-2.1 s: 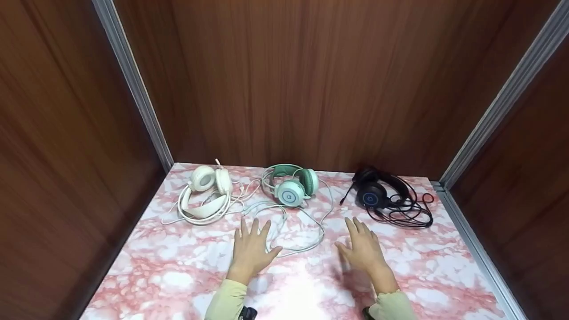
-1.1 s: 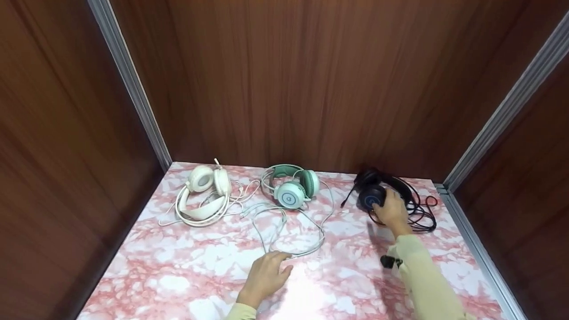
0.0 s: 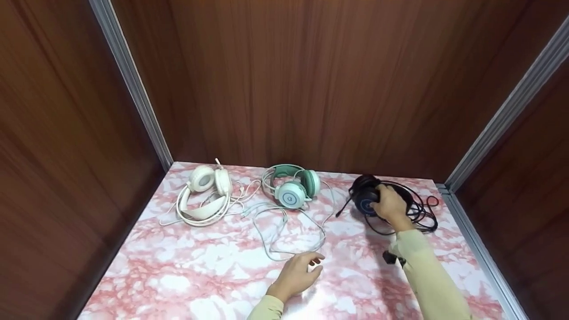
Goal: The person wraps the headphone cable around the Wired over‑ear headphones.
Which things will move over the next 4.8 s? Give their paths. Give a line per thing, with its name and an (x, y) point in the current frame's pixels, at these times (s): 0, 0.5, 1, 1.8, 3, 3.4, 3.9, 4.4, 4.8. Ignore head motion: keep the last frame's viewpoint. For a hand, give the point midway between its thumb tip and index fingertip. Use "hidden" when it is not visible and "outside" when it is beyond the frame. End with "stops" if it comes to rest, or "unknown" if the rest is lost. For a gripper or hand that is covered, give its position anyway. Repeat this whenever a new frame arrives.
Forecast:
black wired headset: (375, 194) (372, 211) (350, 235) (327, 242) (312, 259) (308, 258) (309, 262) (310, 262) (306, 269)
left hand: (328, 260) (327, 262) (310, 257) (280, 249) (294, 223) (298, 227) (285, 241) (283, 248) (278, 251)
right hand: (378, 194) (375, 216) (355, 244) (340, 253) (335, 270) (336, 267) (336, 254) (345, 243) (353, 246)

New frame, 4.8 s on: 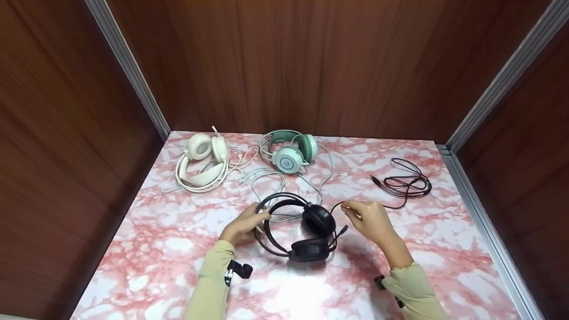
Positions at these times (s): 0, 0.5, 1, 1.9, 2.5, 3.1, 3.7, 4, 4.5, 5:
black wired headset: (300, 228) (299, 235) (298, 239) (297, 200) (282, 184) (274, 182) (268, 183) (275, 188) (282, 208) (294, 220)
left hand: (274, 213) (274, 224) (269, 227) (263, 202) (252, 202) (248, 184) (248, 178) (255, 176) (264, 186) (266, 192)
right hand: (347, 206) (348, 208) (355, 203) (350, 210) (321, 221) (352, 224) (374, 211) (381, 199) (390, 192) (377, 161)

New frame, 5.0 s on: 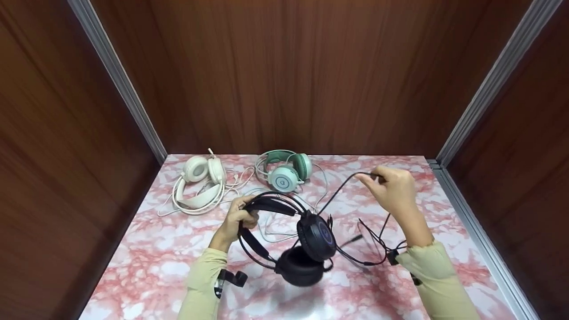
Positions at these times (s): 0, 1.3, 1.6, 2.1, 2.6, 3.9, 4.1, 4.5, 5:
black wired headset: (291, 238) (234, 181) (216, 189) (219, 187) (239, 191) (290, 219) (287, 192) (246, 179) (216, 185)
left hand: (262, 211) (213, 208) (196, 213) (194, 201) (220, 183) (264, 206) (262, 201) (226, 206) (197, 207)
right hand: (368, 177) (342, 237) (345, 238) (352, 226) (362, 206) (343, 190) (334, 199) (336, 219) (355, 223)

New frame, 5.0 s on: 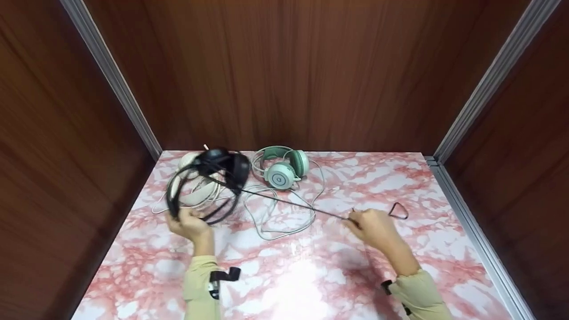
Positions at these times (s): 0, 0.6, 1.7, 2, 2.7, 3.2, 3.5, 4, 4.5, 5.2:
black wired headset: (211, 183) (212, 190) (279, 242) (283, 243) (288, 197) (254, 181) (240, 184) (226, 181) (228, 185) (274, 223)
left hand: (191, 205) (188, 200) (250, 210) (251, 211) (263, 204) (232, 210) (217, 211) (205, 201) (208, 194) (253, 198)
right hand: (351, 221) (367, 215) (360, 177) (349, 178) (324, 205) (322, 221) (328, 227) (341, 227) (352, 224) (380, 197)

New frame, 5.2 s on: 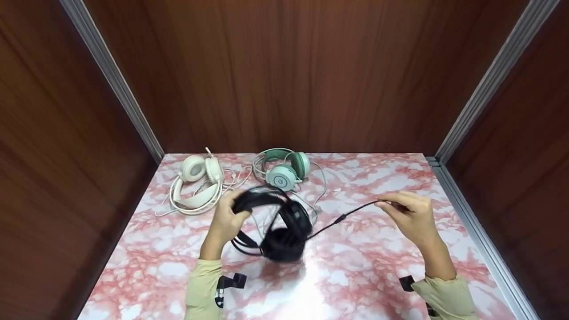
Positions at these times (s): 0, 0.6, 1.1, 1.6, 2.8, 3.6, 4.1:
black wired headset: (275, 225) (293, 252) (298, 223) (304, 216) (315, 224) (374, 184) (380, 178)
left hand: (254, 200) (258, 218) (265, 214) (267, 215) (283, 224) (296, 233) (294, 238)
right hand: (380, 199) (362, 193) (336, 210) unknown

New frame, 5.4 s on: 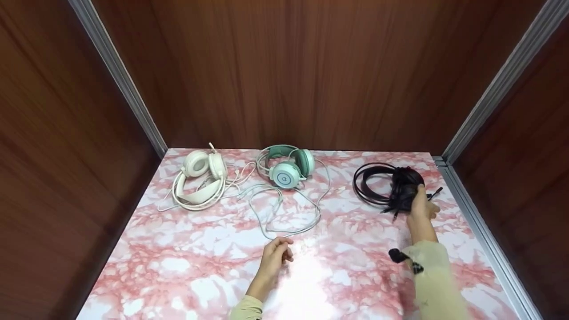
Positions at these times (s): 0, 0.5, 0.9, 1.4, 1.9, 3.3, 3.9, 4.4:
mint green wired headset: (285, 166) (285, 166) (285, 166) (285, 166) (285, 166) (297, 178) (309, 220) (308, 230)
left hand: (294, 239) (272, 256) (269, 246) (275, 221) (281, 202) (264, 205) (279, 209) (281, 222)
right hand: (431, 193) (392, 223) (354, 238) (330, 228) (306, 182) (318, 189) (338, 242) (337, 252)

